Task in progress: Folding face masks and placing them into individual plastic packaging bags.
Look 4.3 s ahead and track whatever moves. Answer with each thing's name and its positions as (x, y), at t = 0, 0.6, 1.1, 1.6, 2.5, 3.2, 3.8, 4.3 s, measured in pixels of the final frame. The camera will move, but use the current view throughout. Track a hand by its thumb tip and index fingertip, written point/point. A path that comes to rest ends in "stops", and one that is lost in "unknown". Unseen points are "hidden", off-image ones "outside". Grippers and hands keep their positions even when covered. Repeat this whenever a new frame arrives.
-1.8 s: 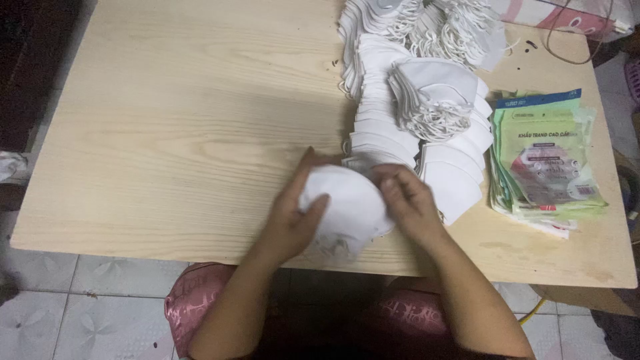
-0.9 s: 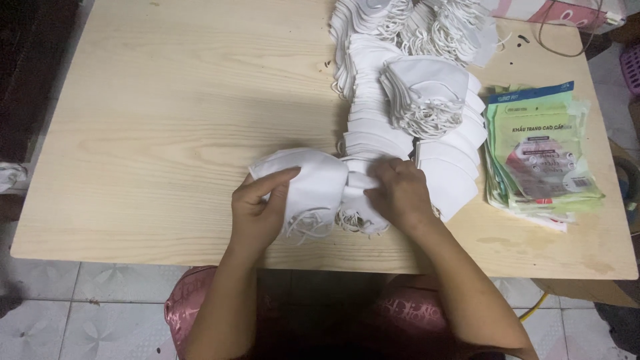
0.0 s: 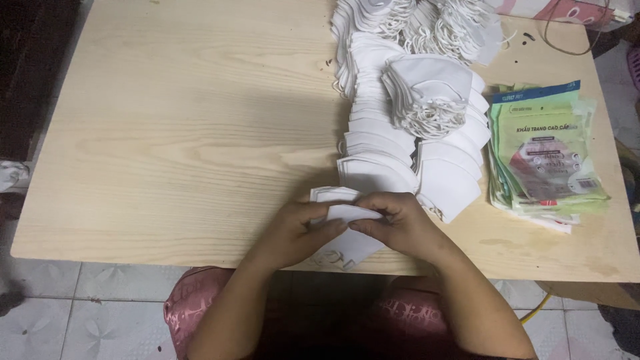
stack of white face masks: (338, 222) (307, 197) (295, 187) (335, 221) (345, 221) (299, 186) (298, 183) (347, 219)
white face mask: hidden (365, 191) (368, 198) (355, 237) (358, 237) hidden hidden hidden
white face mask: hidden hidden hidden hidden hidden (366, 192) (382, 203) (360, 227)
left hand: (347, 224)/(355, 216) (284, 188)/(295, 182) (284, 180)/(290, 169) (319, 210)/(330, 218) (320, 201)/(342, 210) (263, 173)/(272, 161) (281, 173)/(292, 156) (319, 201)/(336, 196)
right hand: (351, 226)/(348, 214) (373, 187)/(376, 161) (383, 181)/(387, 180) (366, 215)/(369, 209) (367, 208)/(371, 202) (376, 185)/(375, 161) (394, 196)/(397, 188) (370, 214)/(373, 202)

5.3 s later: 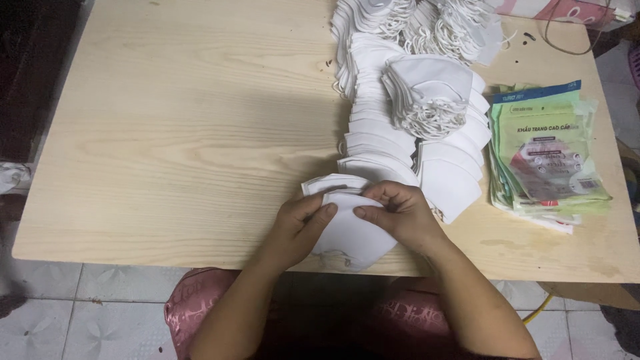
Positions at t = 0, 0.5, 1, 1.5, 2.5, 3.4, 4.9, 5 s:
stack of white face masks: (348, 220) (299, 185) (295, 183) (345, 219) (335, 208) (301, 186) (324, 194) (303, 186)
white face mask: hidden (366, 191) (370, 204) (355, 229) hidden hidden hidden hidden
left hand: (328, 201)/(345, 202) (263, 173)/(275, 160) (274, 176)/(282, 159) (322, 200)/(339, 195) (315, 194)/(326, 183) (282, 181)/(287, 164) (290, 184)/(298, 169) (267, 178)/(272, 162)
right hand: (355, 212)/(360, 201) (375, 185)/(379, 163) (389, 199)/(392, 188) (367, 214)/(368, 204) (377, 190)/(376, 185) (385, 215)/(387, 204) (385, 178)/(387, 173) (376, 186)/(379, 169)

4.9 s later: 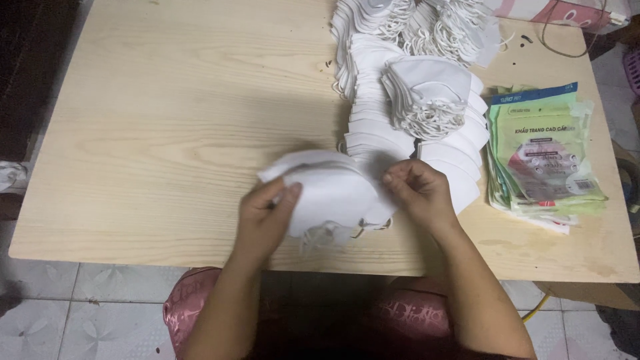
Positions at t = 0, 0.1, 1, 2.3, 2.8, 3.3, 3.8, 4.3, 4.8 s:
stack of white face masks: (325, 193) (304, 185) (305, 184) (342, 196) (358, 209) (359, 208) (358, 208) (356, 210) (342, 204)
white face mask: hidden (374, 196) (374, 196) (374, 248) (372, 214) (370, 212) (368, 212) (376, 214) (388, 225)
left hand: (291, 183)/(299, 168) (269, 177)/(273, 161) (261, 173)/(268, 161) (328, 187)/(336, 178) (334, 188)/(342, 177) (330, 188)/(342, 179) (332, 190)/(342, 183) stops
right hand: (385, 177)/(387, 173) (376, 185)/(379, 168) (376, 187)/(373, 177) (391, 223)/(392, 217) (391, 192)/(392, 190) (389, 190)/(389, 186) (385, 189)/(385, 185) (398, 197)/(398, 191) (407, 197)/(409, 192)

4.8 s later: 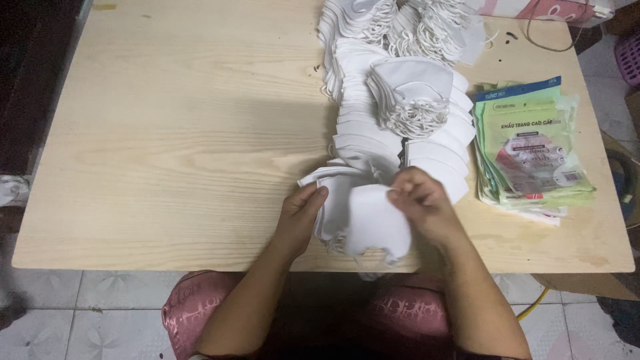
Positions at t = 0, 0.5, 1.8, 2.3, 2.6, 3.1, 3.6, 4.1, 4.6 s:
stack of white face masks: (335, 205) (350, 211) (349, 221) (350, 217) (355, 214) (359, 215) (357, 217) (355, 213) (289, 181)
white face mask: (378, 223) (360, 215) hidden hidden hidden hidden hidden hidden hidden
white face mask: hidden hidden hidden (372, 169) (415, 183) (366, 218) hidden hidden hidden
left hand: (322, 190)/(330, 183) (324, 191)/(332, 183) (334, 200)/(337, 191) (334, 199)/(337, 190) (333, 191)/(337, 183) (336, 193)/(337, 184) (331, 190)/(343, 185) (326, 197)/(333, 193) (246, 163)/(255, 158)
right hand: (396, 195)/(397, 190) (370, 192)/(371, 186) (361, 187)/(340, 164) (372, 172)/(365, 163) (445, 162)/(447, 152) (354, 195)/(358, 192) (349, 199)/(356, 199) (368, 184)/(366, 183) (349, 209)/(357, 167)

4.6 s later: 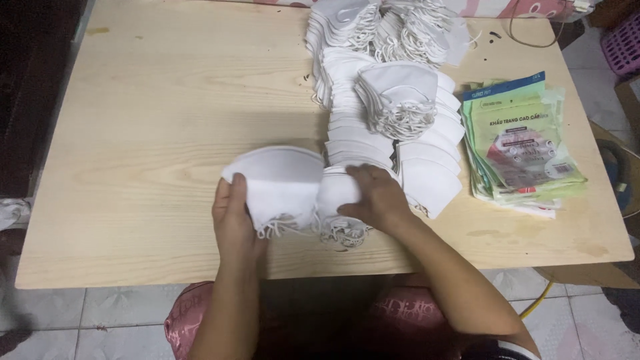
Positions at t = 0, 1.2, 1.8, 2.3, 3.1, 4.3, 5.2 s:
stack of white face masks: (280, 187) (308, 195) (313, 199) (332, 204) (326, 204) stops
white face mask: hidden (357, 165) (357, 194) (337, 203) hidden hidden hidden
white face mask: hidden hidden hidden hidden (357, 165) (345, 200) (329, 202)
left hand: (237, 171)/(246, 166) (276, 176)/(283, 168) (294, 181)/(302, 174) (304, 185)/(312, 177) (300, 189)/(306, 179) (295, 184)/(302, 178) (296, 187)/(301, 174)
right hand: (343, 212)/(348, 170) (360, 179)/(362, 157) (364, 184)/(369, 179) (341, 195)/(348, 195) (369, 180)/(372, 158) (359, 185)/(362, 185) (332, 200)/(337, 169)

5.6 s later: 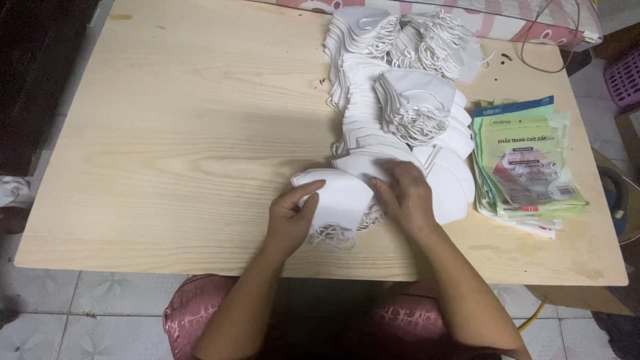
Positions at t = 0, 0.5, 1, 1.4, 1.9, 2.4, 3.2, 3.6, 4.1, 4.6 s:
stack of white face masks: (334, 203) (327, 199) (318, 188) (333, 202) (338, 206) (316, 191) (306, 188) (305, 186) (337, 212) (341, 211)
white face mask: (368, 168) (368, 168) (381, 171) (354, 194) (342, 206) hidden hidden hidden hidden hidden
white face mask: hidden hidden hidden hidden hidden (367, 179) (370, 180) (374, 184) (352, 209) (346, 211)
left hand: (315, 195)/(321, 181) (308, 191)/(313, 177) (301, 188)/(307, 174) (312, 186)/(315, 176) (312, 188)/(319, 184) (286, 179)/(292, 172) (278, 178)/(284, 173) (286, 178)/(289, 171) (303, 190)/(316, 191) (308, 184)/(325, 203)
right hand: (367, 177)/(380, 162) (382, 181)/(390, 162) (393, 175)/(398, 167) (367, 195)/(373, 177) (351, 203)/(356, 185) (377, 186)/(383, 163) (384, 177)/(390, 164) (402, 184)/(409, 169) (374, 201)/(374, 183) (368, 200)/(369, 183)

